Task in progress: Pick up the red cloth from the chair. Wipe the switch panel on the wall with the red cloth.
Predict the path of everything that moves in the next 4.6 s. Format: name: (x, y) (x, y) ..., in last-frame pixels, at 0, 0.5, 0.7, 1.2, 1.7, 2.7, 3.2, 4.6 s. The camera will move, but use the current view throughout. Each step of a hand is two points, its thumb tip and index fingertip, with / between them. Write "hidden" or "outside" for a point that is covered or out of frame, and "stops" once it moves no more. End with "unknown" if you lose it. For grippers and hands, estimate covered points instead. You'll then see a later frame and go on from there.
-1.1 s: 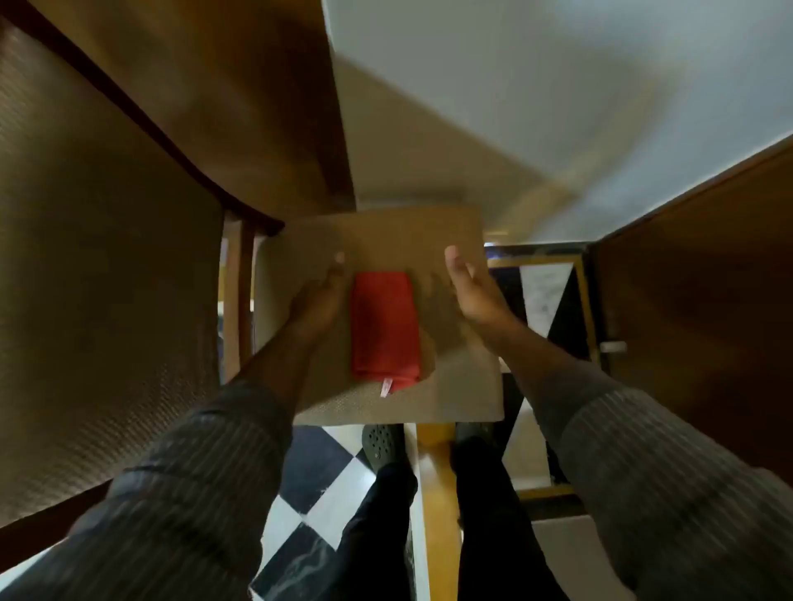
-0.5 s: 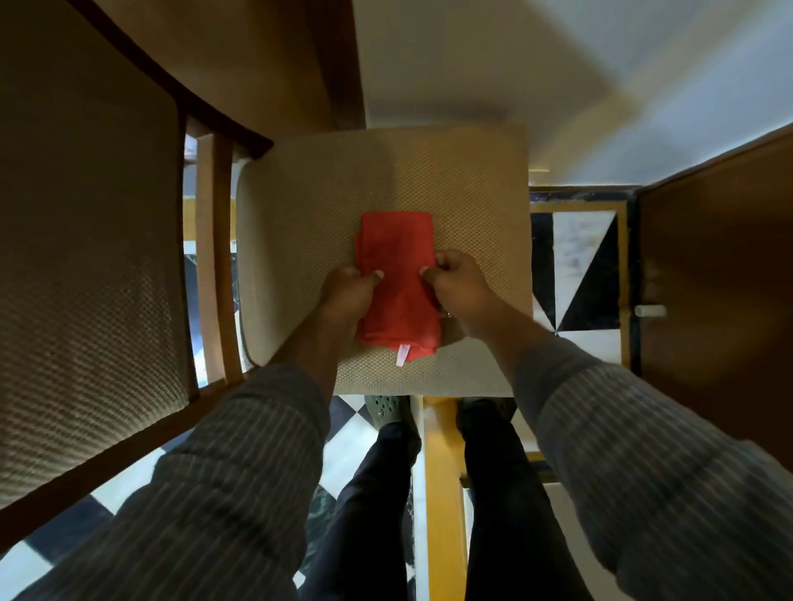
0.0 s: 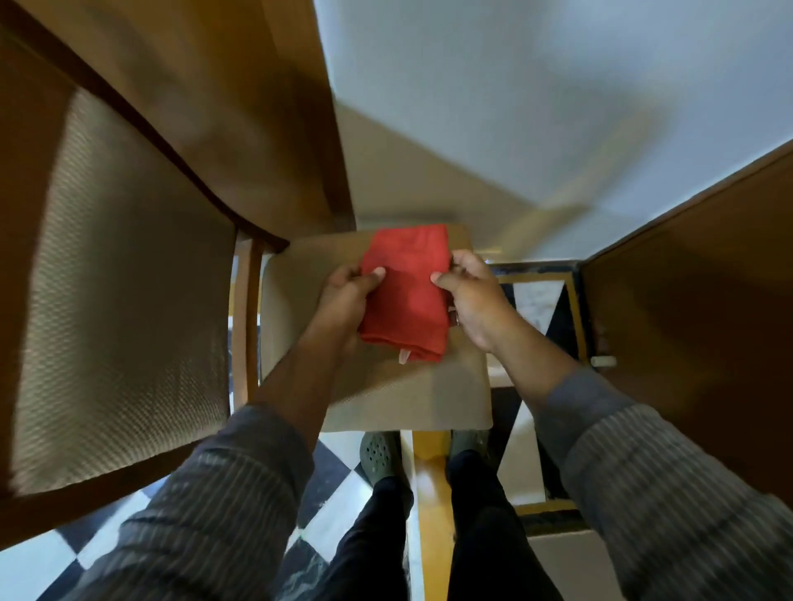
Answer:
red cloth: (406, 290) (650, 37) outside hidden hidden hidden hidden hidden
left hand: (383, 275)/(378, 276) outside outside unknown
right hand: (432, 274)/(431, 264) (697, 37)/outside outside unknown

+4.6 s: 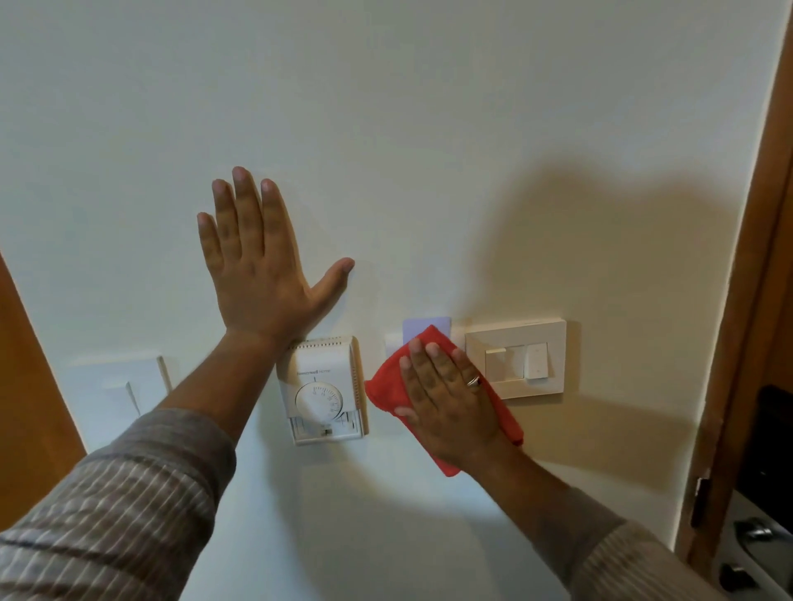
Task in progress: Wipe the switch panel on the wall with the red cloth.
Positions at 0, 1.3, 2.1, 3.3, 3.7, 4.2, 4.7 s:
red cloth: (432, 399) (443, 401) (447, 407) (428, 399) (430, 399) (434, 409) (431, 424)
left hand: (343, 253)/(256, 179) (344, 251)/(261, 180) (342, 253)/(259, 181) (343, 253)/(258, 179) (344, 252)/(259, 180) (341, 256)/(259, 183) (338, 265)/(260, 195)
right hand: (395, 399)/(405, 350) (415, 419)/(394, 386) (425, 422)/(397, 398) (392, 404)/(389, 362) (395, 398)/(413, 345) (432, 392)/(434, 349) (439, 378)/(468, 378)

